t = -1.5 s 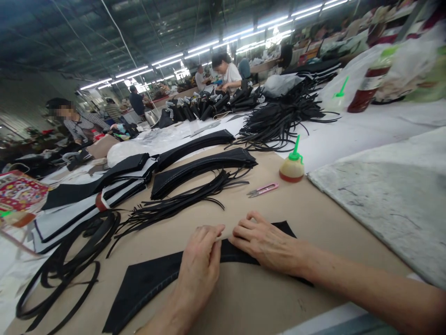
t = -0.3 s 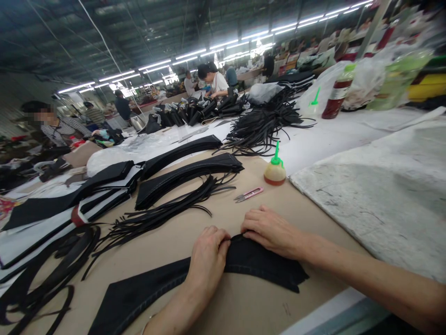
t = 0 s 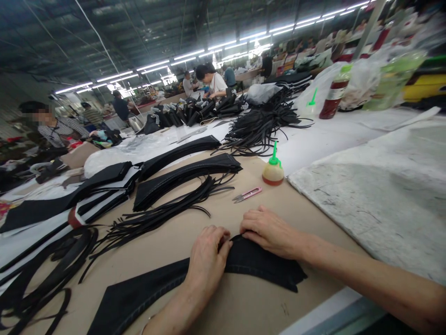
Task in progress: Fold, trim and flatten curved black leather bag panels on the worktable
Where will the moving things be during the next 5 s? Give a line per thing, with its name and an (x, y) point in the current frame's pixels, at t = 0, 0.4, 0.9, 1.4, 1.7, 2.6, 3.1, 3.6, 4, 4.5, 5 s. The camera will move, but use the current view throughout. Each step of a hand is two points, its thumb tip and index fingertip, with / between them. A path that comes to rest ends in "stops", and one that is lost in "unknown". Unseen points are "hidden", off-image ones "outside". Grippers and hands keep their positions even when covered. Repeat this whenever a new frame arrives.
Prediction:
curved black leather panel: (231, 255) (236, 256) (231, 257) (235, 258) (238, 258) (247, 256) (251, 260) (213, 263) stops
left hand: (228, 241)/(232, 240) (235, 238)/(239, 244) (224, 247)/(234, 248) (222, 260)/(236, 244) (222, 260)/(238, 243) (229, 255)/(247, 240) (234, 253)/(253, 236) (241, 249)/(259, 233) (241, 248)/(259, 234) (246, 247)/(265, 232) (245, 251)/(260, 233)
right hand: (245, 234)/(246, 239) (246, 235)/(248, 241) (251, 236)/(250, 241) (254, 244)/(249, 244) (258, 241)/(250, 241) (283, 232)/(258, 229) (286, 243)/(261, 236) (290, 235)/(267, 228) (286, 237)/(265, 232) (284, 237)/(269, 234) (301, 230)/(272, 225)

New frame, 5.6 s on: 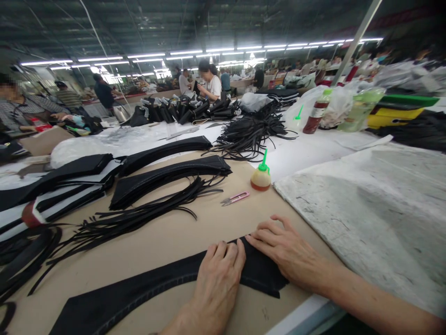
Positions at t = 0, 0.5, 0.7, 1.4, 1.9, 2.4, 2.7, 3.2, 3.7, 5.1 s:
curved black leather panel: (192, 267) (183, 270) (171, 275) (186, 270) (193, 267) (192, 267) (195, 266) (182, 270) (185, 268) (151, 238)
left hand: (230, 261)/(242, 242) (220, 266)/(233, 242) (224, 275)/(233, 249) (176, 276)/(191, 261) (183, 275)/(192, 257) (168, 285)/(191, 258) (177, 278)/(197, 256) (224, 265)/(230, 247) (175, 296)/(173, 255) (75, 270)/(91, 257)
right hand: (270, 250)/(248, 243) (269, 238)/(245, 229) (268, 249)/(241, 245) (218, 263)/(193, 263) (223, 262)/(198, 259) (261, 246)/(233, 234) (259, 249)/(234, 240) (263, 255)/(237, 245) (267, 252)/(237, 244) (223, 195)/(219, 197)

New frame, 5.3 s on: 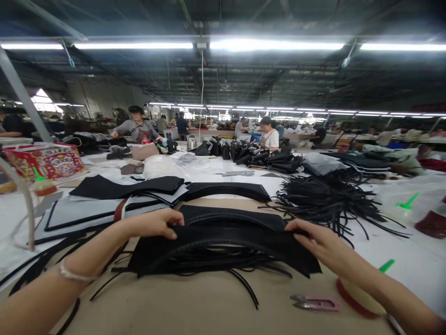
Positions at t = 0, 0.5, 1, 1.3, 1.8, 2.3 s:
curved black leather panel: (223, 237) (230, 215) (232, 215) (232, 215) hidden hidden
left hand: (174, 239)/(180, 233) (193, 211)/(198, 207) (193, 209)/(200, 205) (190, 209)/(200, 206) (170, 240)/(182, 231) outside
right hand: (295, 234)/(287, 233) (279, 213)/(272, 211) (283, 211)/(276, 206) (282, 210)/(277, 207) (278, 231)/(274, 225) (218, 267)/(215, 250)

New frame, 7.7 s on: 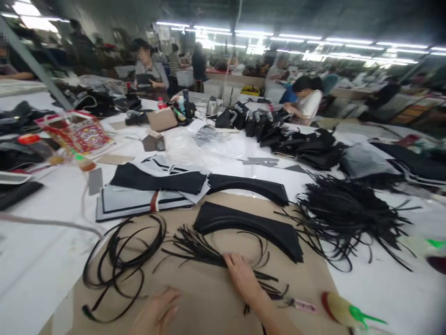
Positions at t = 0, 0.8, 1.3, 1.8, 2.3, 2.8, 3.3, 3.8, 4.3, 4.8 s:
stack of curved black leather panels: (247, 222) (247, 222) (247, 222) (247, 222) (247, 222) (250, 226) (249, 233) (250, 235) (250, 224) (248, 220)
bundle of thin black strips: (220, 259) (227, 265) stops
left hand: (175, 307)/(185, 299) (252, 223)/(254, 210) (250, 226)/(254, 211) (236, 217)/(239, 204) (228, 209)/(233, 202) (218, 213)/(224, 211) (219, 218)/(223, 218) (218, 222)/(221, 222) (220, 210)/(223, 211) (222, 204)/(225, 205)
right hand: (238, 268)/(225, 257) (257, 220)/(253, 208) (253, 224)/(253, 210) (271, 221)/(269, 210) (275, 221)/(271, 211) (282, 232)/(278, 223) (283, 242)/(280, 231) (286, 240)/(284, 239) (286, 236)/(283, 234) (284, 238)/(278, 231)

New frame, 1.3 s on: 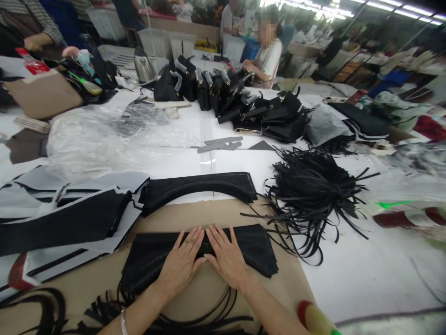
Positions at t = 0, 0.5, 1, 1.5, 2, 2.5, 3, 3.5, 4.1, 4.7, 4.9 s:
stack of curved black leather panels: (203, 245) (203, 245) (203, 245) (207, 248) (207, 260) (207, 264) (206, 247) (202, 242) (211, 234) (206, 177) (204, 178)
left hand: (204, 255)/(207, 232) (182, 251)/(184, 227) (169, 239)/(178, 223) (152, 252)/(165, 239) (152, 264)/(164, 255) (150, 271)/(162, 260) (152, 250)/(163, 242) (151, 242)/(163, 234) (150, 237)/(166, 229) (162, 181)/(174, 179) (164, 182)/(176, 181)
right hand: (207, 253)/(206, 229) (232, 238)/(229, 219) (238, 234)/(233, 217) (248, 245)/(243, 231) (249, 259)/(245, 242) (252, 259)/(250, 254) (252, 255)/(248, 248) (249, 258)/(242, 243) (260, 246)/(246, 238) (245, 176)/(240, 175) (241, 175)/(237, 175)

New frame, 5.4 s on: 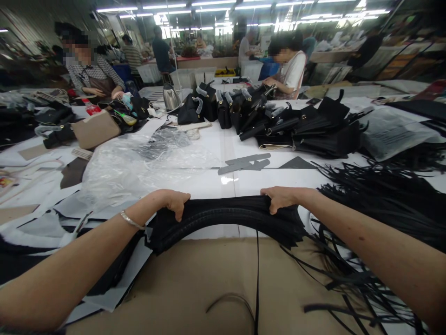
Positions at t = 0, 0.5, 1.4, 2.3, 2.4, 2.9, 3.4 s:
stack of curved black leather panels: (226, 210) (236, 210) (231, 216) (229, 221) stops
left hand: (177, 221)/(190, 205) (220, 229)/(222, 195) (213, 224)/(222, 206) (228, 225)/(227, 203) (229, 253)/(230, 238) outside outside
right hand: (275, 212)/(263, 202) (261, 220)/(253, 193) (250, 225)/(242, 203) (261, 296)/(247, 279) outside/(237, 326) outside outside

